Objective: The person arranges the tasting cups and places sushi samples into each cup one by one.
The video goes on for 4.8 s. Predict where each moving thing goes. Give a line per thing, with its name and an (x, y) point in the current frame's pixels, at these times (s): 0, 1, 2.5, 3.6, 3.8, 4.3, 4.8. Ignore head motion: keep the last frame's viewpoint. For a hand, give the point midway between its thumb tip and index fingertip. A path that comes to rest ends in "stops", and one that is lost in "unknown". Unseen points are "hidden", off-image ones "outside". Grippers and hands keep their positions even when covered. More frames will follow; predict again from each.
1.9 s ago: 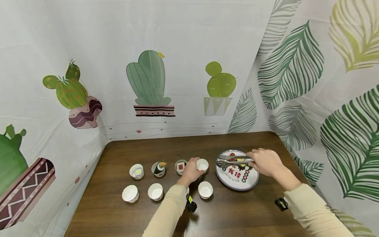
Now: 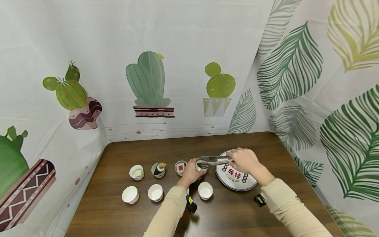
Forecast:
metal tongs: (216, 161) (219, 160) (245, 158) (255, 163) stops
right hand: (230, 159) (234, 160) (260, 159) (271, 166) stops

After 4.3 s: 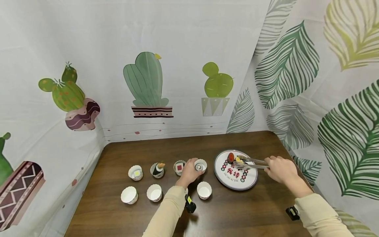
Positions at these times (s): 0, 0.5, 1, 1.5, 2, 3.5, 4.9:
metal tongs: (252, 163) (252, 163) (252, 163) (252, 163) (253, 162) (251, 160) (237, 155)
yellow-topped seaweed sushi: (239, 161) (238, 161) (238, 161) (238, 161) (238, 161) (236, 158) (222, 154)
left hand: (201, 166) (201, 166) (201, 165) (201, 165) (199, 163) (148, 175) (129, 196)
right hand: (269, 167) (268, 168) (268, 167) (268, 167) (269, 167) (268, 162) (253, 156)

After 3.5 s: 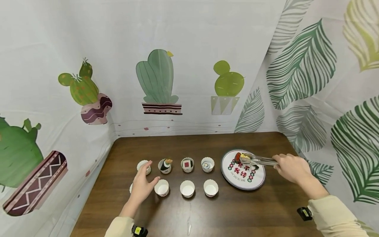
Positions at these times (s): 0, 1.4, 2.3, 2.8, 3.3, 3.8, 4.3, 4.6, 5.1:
metal tongs: (260, 161) (246, 155) (230, 154) (218, 156) (205, 156) (191, 160) (174, 167) (167, 171) (156, 174)
yellow-topped seaweed sushi: (245, 158) (230, 153) (214, 153) (203, 155) (191, 157) (177, 162) (161, 170) (155, 174) (144, 179)
left hand: (156, 170) (138, 189) stops
right hand: (277, 163) (262, 156) (246, 154) (234, 155) (221, 156) (207, 159) (190, 165) (184, 167) (173, 171)

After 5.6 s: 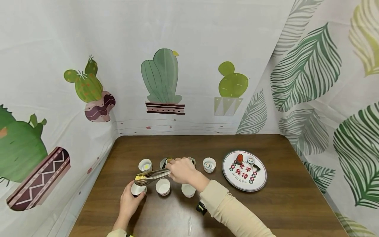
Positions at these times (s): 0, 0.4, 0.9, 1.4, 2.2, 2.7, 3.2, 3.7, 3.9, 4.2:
metal tongs: (153, 176) (150, 178) (150, 178) (152, 179) (158, 178) (167, 174) (179, 169) (195, 167) (203, 166) (214, 166)
yellow-topped seaweed sushi: (140, 180) (138, 182) (137, 186) stops
right hand: (170, 172) (168, 174) (166, 174) (167, 175) (174, 174) (183, 170) (194, 169) (210, 169) (218, 169) (229, 168)

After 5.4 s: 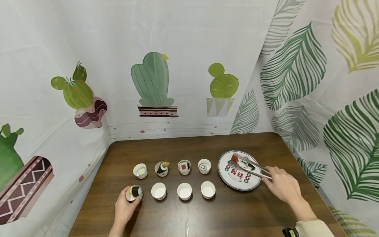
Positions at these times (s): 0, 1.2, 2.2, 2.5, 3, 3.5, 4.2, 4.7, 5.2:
metal tongs: (250, 167) (263, 173) (264, 172) (263, 171) (263, 171) (262, 171) (261, 171) (256, 168) (249, 166)
dark seaweed-wrapped sushi: (251, 167) (251, 167) (251, 167) (250, 166) (249, 166) (248, 166) (246, 165) (241, 162) (234, 160)
left hand: (134, 193) (135, 194) (134, 194) (132, 194) (129, 190) (136, 186) (155, 186) (159, 189) (160, 190)
right hand: (267, 174) (282, 181) (282, 179) (281, 179) (281, 179) (279, 178) (277, 178) (272, 176) (266, 172)

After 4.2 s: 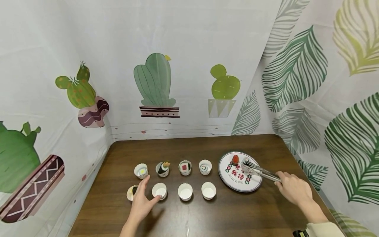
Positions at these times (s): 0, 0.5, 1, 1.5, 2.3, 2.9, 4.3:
metal tongs: (262, 172) (257, 169) (250, 167) (241, 165) (225, 163) (208, 165) (176, 182)
dark seaweed-wrapped sushi: (247, 166) (243, 163) (235, 161) (226, 159) (210, 158) (194, 161) (162, 181)
right hand: (278, 180) (273, 177) (267, 174) (257, 171) (241, 167) (224, 167) (193, 181)

